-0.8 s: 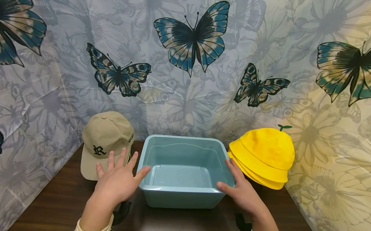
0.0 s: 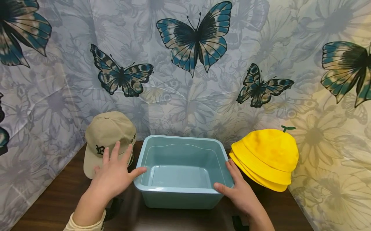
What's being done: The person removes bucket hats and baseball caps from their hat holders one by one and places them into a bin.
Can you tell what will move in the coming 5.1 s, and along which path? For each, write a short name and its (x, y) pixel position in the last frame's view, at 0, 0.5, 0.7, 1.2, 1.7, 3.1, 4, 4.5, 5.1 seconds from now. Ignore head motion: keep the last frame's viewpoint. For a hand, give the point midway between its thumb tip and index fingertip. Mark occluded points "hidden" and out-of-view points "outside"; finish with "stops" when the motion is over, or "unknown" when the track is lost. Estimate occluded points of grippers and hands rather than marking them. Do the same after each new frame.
left hand: (143, 155) (117, 132) (112, 130) (111, 130) (112, 133) (115, 133) (113, 132) (111, 132) (110, 130)

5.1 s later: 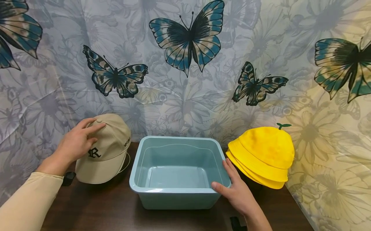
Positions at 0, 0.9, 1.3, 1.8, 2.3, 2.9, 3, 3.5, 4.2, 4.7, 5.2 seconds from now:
beige baseball cap with R logo and SPORT text: (104, 147) (107, 146) (107, 146) (107, 146) (106, 144) (103, 139) (103, 137) (104, 124) (112, 117) (132, 121) (159, 134)
left hand: (105, 131) (105, 129) (108, 128) (105, 125) (99, 119) (92, 112) (91, 110) (86, 96) (94, 89) (113, 92) (147, 104)

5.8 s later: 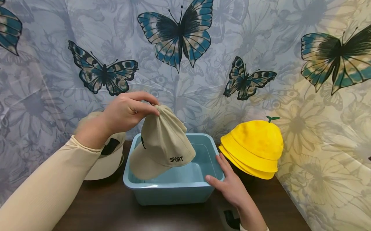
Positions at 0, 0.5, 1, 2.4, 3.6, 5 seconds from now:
beige baseball cap with R logo and SPORT text: (162, 144) (168, 151) (171, 161) (177, 167) (179, 171) (179, 171)
left hand: (160, 113) (165, 122) (173, 137) (182, 150) (171, 152) (106, 142)

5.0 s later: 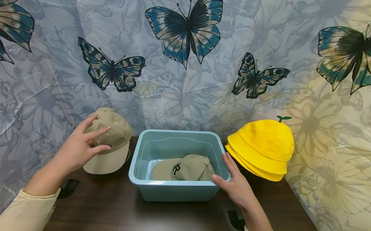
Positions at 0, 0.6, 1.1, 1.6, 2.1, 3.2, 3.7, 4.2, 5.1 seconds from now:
beige baseball cap with COLORADO text: (108, 140) (108, 140) (108, 140) (108, 140) (106, 140) (107, 140) (106, 139) (106, 138) (105, 132)
left hand: (112, 138) (102, 121) (108, 122) (110, 124) (111, 125) (108, 123) (104, 120) (98, 120) (89, 112)

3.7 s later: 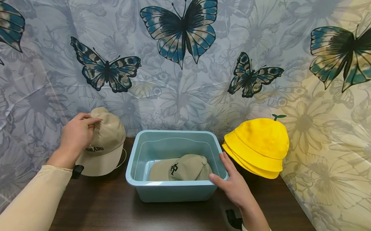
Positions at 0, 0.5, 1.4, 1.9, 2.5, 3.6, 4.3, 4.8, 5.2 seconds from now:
beige baseball cap with COLORADO text: (102, 141) (102, 139) (100, 134) (96, 131) (79, 127) (62, 133) (74, 129) (86, 125) (102, 125)
left hand: (99, 121) (93, 121) (84, 113) (74, 111) (48, 110) (20, 119) (37, 113) (47, 110) (66, 111)

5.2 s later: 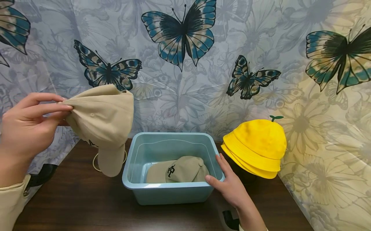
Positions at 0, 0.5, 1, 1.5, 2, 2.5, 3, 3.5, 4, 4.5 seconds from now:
beige baseball cap with COLORADO text: (104, 124) (132, 125) (156, 135) (172, 139) (176, 151) (179, 158) (181, 160) (181, 164) (181, 165) (182, 168)
left hand: (70, 111) (106, 109) (139, 115) (161, 117) (173, 130) (182, 139) (186, 142) (190, 149) (190, 153) (191, 157)

